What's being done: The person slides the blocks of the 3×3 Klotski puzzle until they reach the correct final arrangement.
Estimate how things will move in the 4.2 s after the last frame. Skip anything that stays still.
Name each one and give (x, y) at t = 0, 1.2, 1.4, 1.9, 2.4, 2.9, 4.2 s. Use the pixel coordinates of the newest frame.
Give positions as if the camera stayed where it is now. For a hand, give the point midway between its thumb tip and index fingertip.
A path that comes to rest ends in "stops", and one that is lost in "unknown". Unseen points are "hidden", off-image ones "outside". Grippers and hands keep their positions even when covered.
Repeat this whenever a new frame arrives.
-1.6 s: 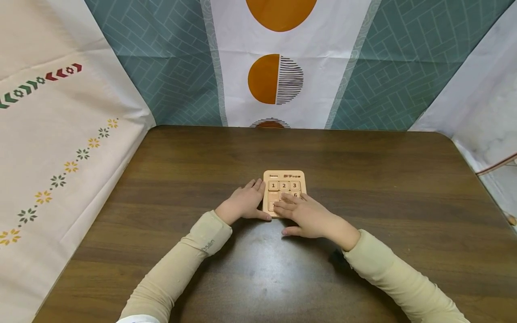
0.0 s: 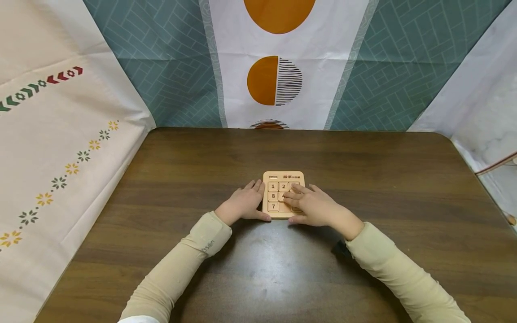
wooden number 7 tile: (273, 206) (273, 206) (273, 206) (273, 206) (280, 206) (284, 206) (284, 197)
wooden number 8 tile: (273, 196) (273, 198) (274, 205) stops
right hand: (283, 211) (271, 212) (271, 219) (280, 212) (275, 212) (282, 217) (286, 214)

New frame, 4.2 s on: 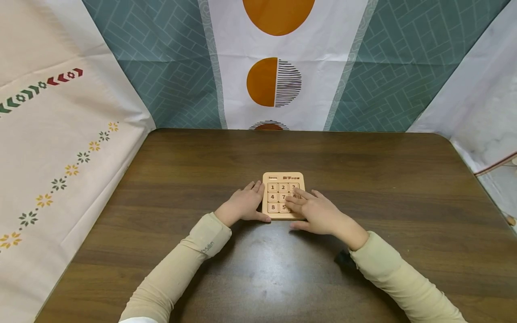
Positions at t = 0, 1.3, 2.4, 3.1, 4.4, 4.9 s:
wooden number 6 tile: (295, 197) (295, 197) hidden (295, 207) (284, 207) (284, 207)
wooden number 7 tile: (284, 197) (293, 197) hidden (295, 197) (295, 202) (295, 207)
right hand: (285, 215) (289, 211) (278, 217) (295, 216) (295, 215) (296, 222)

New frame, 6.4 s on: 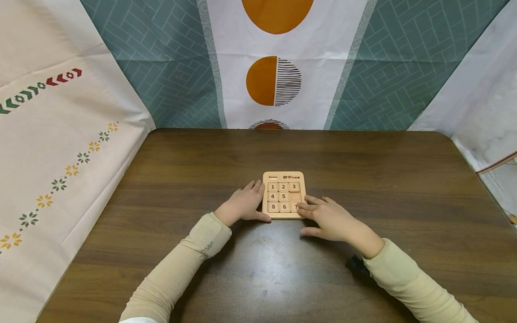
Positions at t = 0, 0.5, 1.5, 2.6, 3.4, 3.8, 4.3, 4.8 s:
wooden number 5 tile: (284, 196) (284, 196) (284, 196) hidden (281, 196) (273, 196) stops
wooden number 6 tile: (284, 206) (284, 206) (296, 207) hidden hidden hidden hidden (296, 207)
wooden number 7 tile: (296, 206) (296, 206) (295, 196) stops
wooden number 8 tile: (273, 206) (273, 206) (273, 206) (273, 206) (273, 206) (273, 206) (283, 200) (284, 196)

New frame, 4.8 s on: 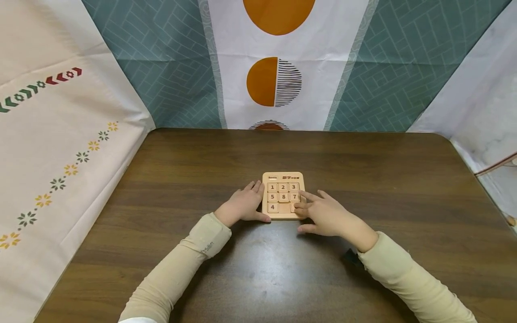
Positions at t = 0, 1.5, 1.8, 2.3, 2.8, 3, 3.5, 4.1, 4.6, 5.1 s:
wooden number 6 tile: (296, 207) (284, 207) (284, 207) (284, 207) (285, 205) (284, 198) stops
wooden number 7 tile: (295, 196) (295, 207) (296, 207) (296, 207) (296, 207) (296, 207) (296, 207) (284, 207) stops
wooden number 8 tile: (284, 196) (284, 196) (284, 197) (294, 196) (295, 197) (295, 197) (295, 197) (295, 197) (296, 203) (296, 208)
right hand: (293, 221) (295, 221) (286, 211) (292, 210) (286, 219) (285, 212) (299, 219) (289, 218) (295, 215) (289, 211)

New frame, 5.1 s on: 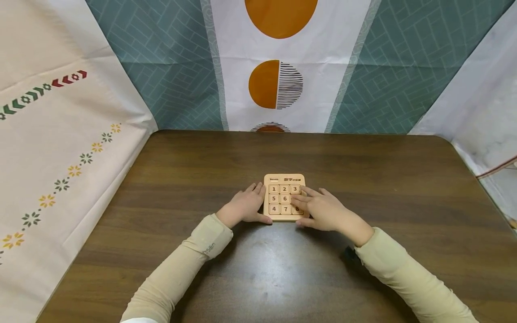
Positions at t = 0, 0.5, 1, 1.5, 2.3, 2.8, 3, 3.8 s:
wooden number 5 tile: (274, 198) (274, 198) (274, 198) (284, 199) stops
wooden number 6 tile: (285, 198) (293, 198) hidden hidden hidden (296, 199) stops
wooden number 7 tile: (286, 209) (286, 209) (286, 209) (286, 209) (286, 209) (286, 209) (285, 210) (274, 209)
right hand: (290, 213) (291, 212) (283, 211) (282, 212) (275, 217) (284, 219) (288, 223) (296, 225)

